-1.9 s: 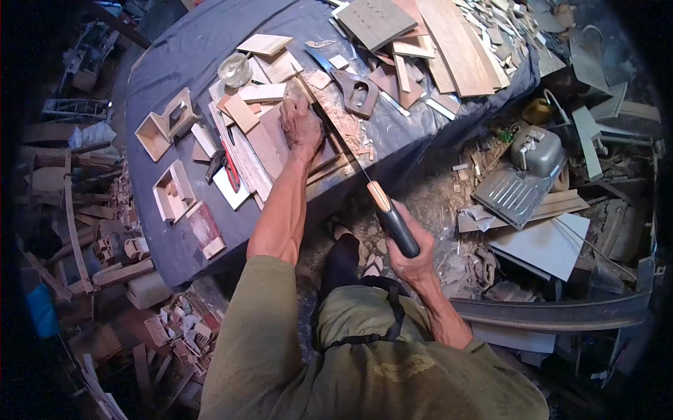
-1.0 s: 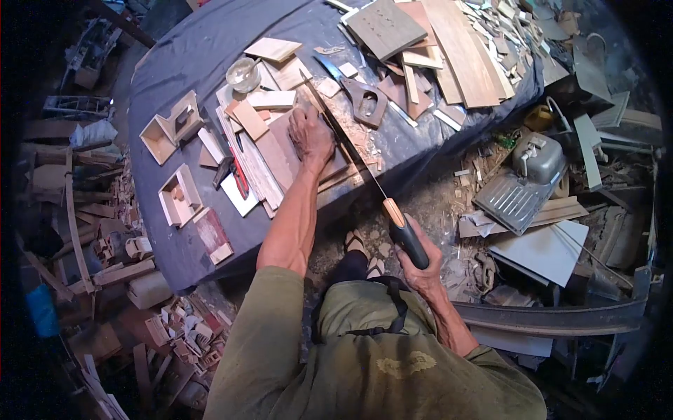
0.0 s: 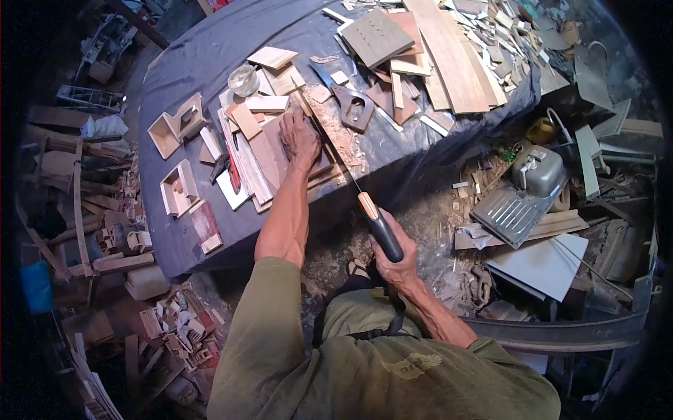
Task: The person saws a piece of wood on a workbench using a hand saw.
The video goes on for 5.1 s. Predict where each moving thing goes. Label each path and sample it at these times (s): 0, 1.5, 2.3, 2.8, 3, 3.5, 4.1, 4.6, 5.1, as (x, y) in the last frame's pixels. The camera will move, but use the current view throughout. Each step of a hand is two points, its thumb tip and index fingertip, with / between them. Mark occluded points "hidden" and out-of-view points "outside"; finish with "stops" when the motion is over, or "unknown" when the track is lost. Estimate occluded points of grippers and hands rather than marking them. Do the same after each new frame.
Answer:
hand saw with black and orange handle: (357, 187) (361, 200) (354, 187) (355, 191) (374, 232) (372, 224) (359, 193) (372, 221) (362, 200)
right hand: (375, 240)/(382, 209) (381, 258)/(387, 223) (375, 248)/(379, 215) (377, 250)/(380, 215) (397, 292)/(402, 259) (394, 281)/(401, 250) (378, 249)/(383, 217) (390, 281)/(397, 250) (381, 259)/(388, 227)

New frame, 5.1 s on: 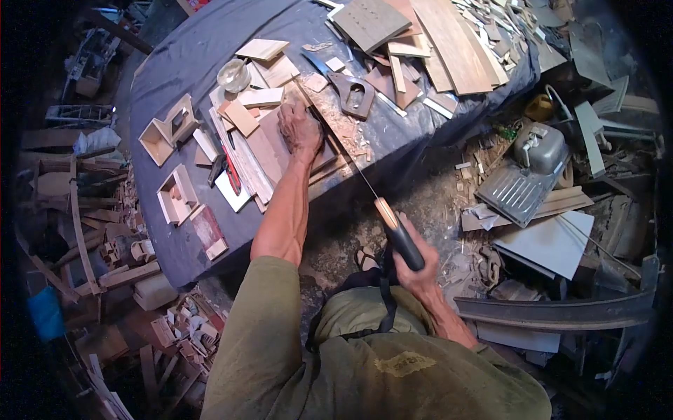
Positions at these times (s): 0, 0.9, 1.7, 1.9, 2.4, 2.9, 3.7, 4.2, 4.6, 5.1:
hand saw with black and orange handle: (373, 192) (357, 173) (365, 172) (387, 209) (388, 208) (387, 203) (396, 218) (375, 185) (379, 185) (382, 191)
right hand: (398, 254)/(403, 220) (382, 230)/(387, 196) (393, 230)/(395, 196) (411, 262)/(416, 233) (414, 261)/(417, 231) (414, 261)/(416, 228) (420, 271)/(421, 242) (402, 240)/(404, 207) (403, 243)/(405, 212) (406, 246)/(410, 214)

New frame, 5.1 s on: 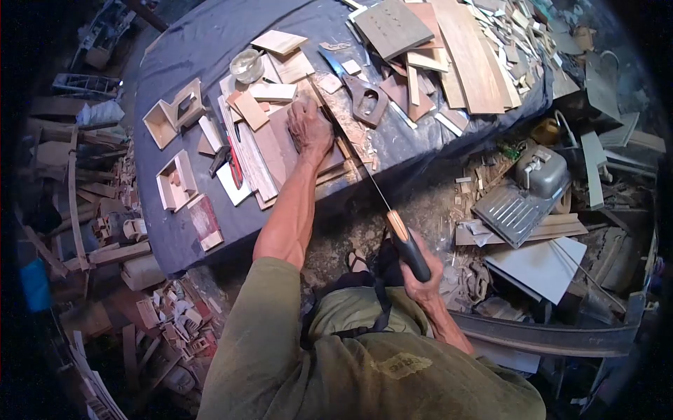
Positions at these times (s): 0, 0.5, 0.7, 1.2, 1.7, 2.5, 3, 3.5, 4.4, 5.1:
hand saw with black and orange handle: (386, 204) (383, 194) (398, 226) (386, 203) (376, 183) (381, 194) (384, 197) (391, 219) (401, 240) (388, 211)
right hand: (403, 261)/(411, 230) (402, 256)/(411, 223) (417, 285)/(423, 254) (409, 264)/(414, 233) (399, 250)/(402, 218) (405, 258)/(410, 224) (404, 256)/(410, 225) (413, 279)/(417, 249) (423, 297)/(427, 270) (408, 274)/(414, 242)

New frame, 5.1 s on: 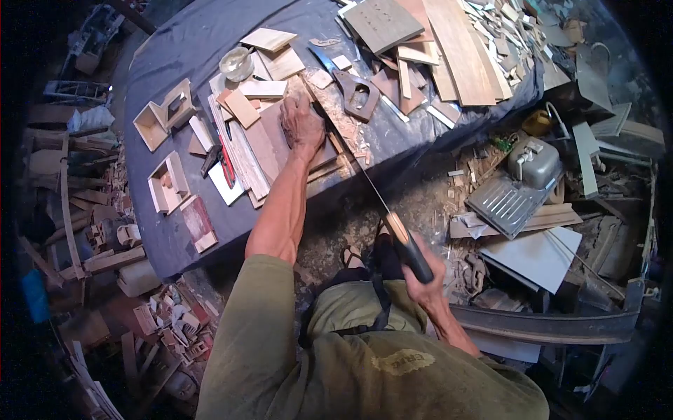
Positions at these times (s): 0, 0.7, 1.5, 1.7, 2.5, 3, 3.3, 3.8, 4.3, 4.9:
hand saw with black and orange handle: (384, 204) (381, 199) (388, 216) (389, 218) (382, 198) (390, 222) (378, 191) (385, 212) (392, 227) (384, 211)
right hand: (407, 267)/(411, 235) (404, 262)/(411, 227) (411, 275)/(416, 247) (411, 276)/(416, 247) (403, 257)/(410, 226) (415, 283)/(420, 254) (400, 252)/(406, 220) (408, 271)/(413, 240) (416, 286)/(419, 257) (404, 276)/(410, 243)

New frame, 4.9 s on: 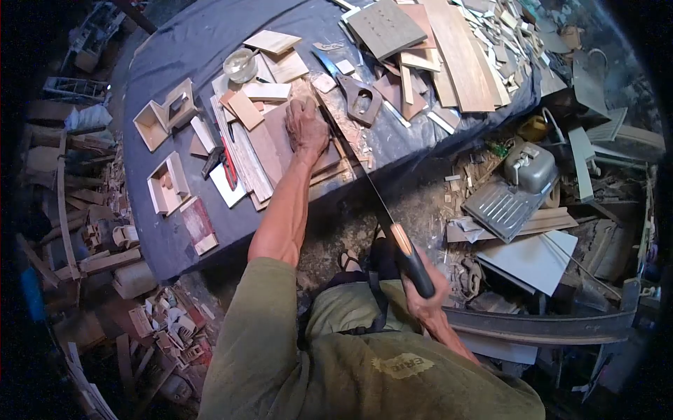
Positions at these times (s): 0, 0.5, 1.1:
hand saw with black and orange handle: (388, 214) (382, 197) (384, 196)
right hand: (408, 278)/(414, 245) (402, 249)/(408, 221) (402, 258)/(408, 226)

